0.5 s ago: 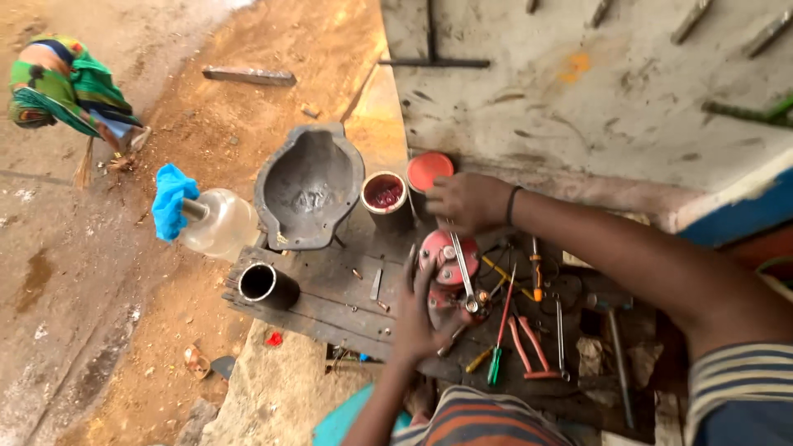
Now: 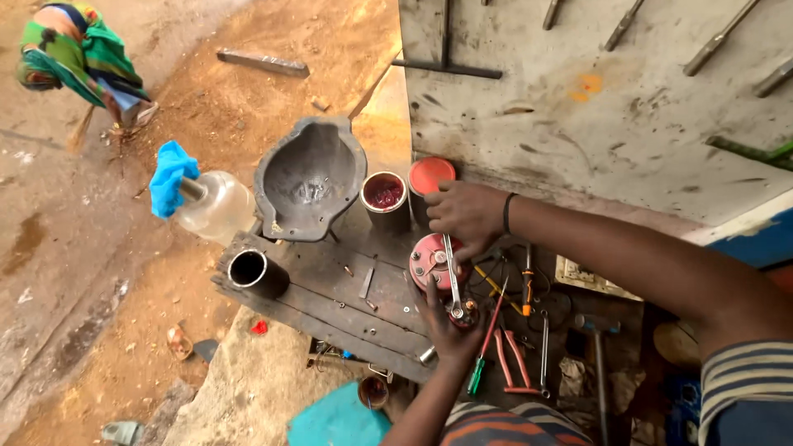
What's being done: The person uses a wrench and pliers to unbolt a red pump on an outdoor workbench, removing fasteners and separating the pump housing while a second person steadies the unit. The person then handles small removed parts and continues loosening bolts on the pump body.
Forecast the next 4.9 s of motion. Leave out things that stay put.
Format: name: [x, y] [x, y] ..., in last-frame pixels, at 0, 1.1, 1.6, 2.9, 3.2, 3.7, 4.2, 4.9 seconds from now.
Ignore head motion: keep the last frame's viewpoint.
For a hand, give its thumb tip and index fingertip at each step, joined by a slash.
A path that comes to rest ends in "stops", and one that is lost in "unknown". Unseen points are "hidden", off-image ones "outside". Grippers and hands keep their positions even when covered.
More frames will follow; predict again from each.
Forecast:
silver ring wrench: [450, 263] [449, 252] [448, 270] [498, 347] stops
slim silver offset ring wrench: [545, 354] [545, 354] [545, 354] [535, 340] [557, 342] [518, 259] [506, 239] [511, 249]
left hand: [485, 309]/[429, 281] [448, 286]/[418, 282] [439, 289]/[413, 282] [437, 295]/[406, 283] [439, 300]/[410, 288] [437, 303]/[411, 286] [433, 297]/[406, 284] [435, 291]/[407, 278]
right hand: [459, 270]/[453, 237] [461, 251]/[475, 231] [455, 271]/[483, 228] [525, 349]/[532, 352] [544, 347]/[554, 344] [513, 254]/[521, 260] [497, 243]/[504, 243] [500, 247]/[516, 262]

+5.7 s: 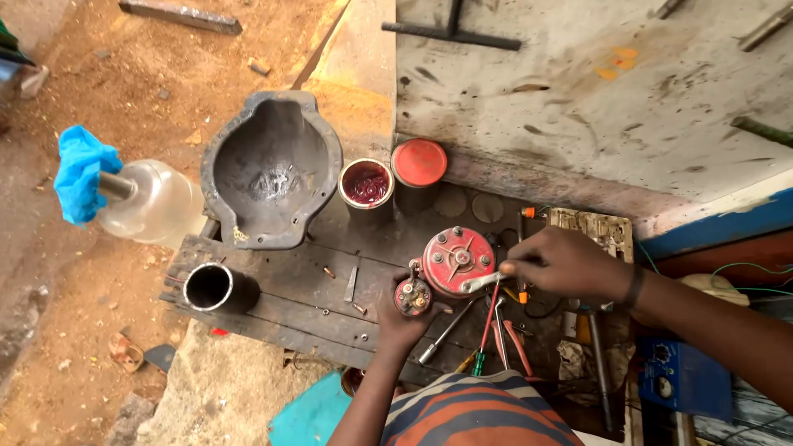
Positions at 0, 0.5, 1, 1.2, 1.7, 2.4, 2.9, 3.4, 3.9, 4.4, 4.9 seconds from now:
slim silver offset ring wrench: [520, 270] [511, 267] [522, 268] [528, 267] [541, 290] [506, 226] [495, 217] [503, 229] [518, 225] [518, 206] [517, 204]
right hand: [506, 275]/[515, 273] [497, 274]/[508, 266] [495, 290]/[511, 278] [490, 291]/[507, 281] [501, 291]/[519, 285] [469, 236]/[494, 244] [478, 238]/[487, 227] [484, 246]/[490, 234] [489, 237]/[499, 231] [489, 221]/[506, 218] [496, 218]/[507, 212]

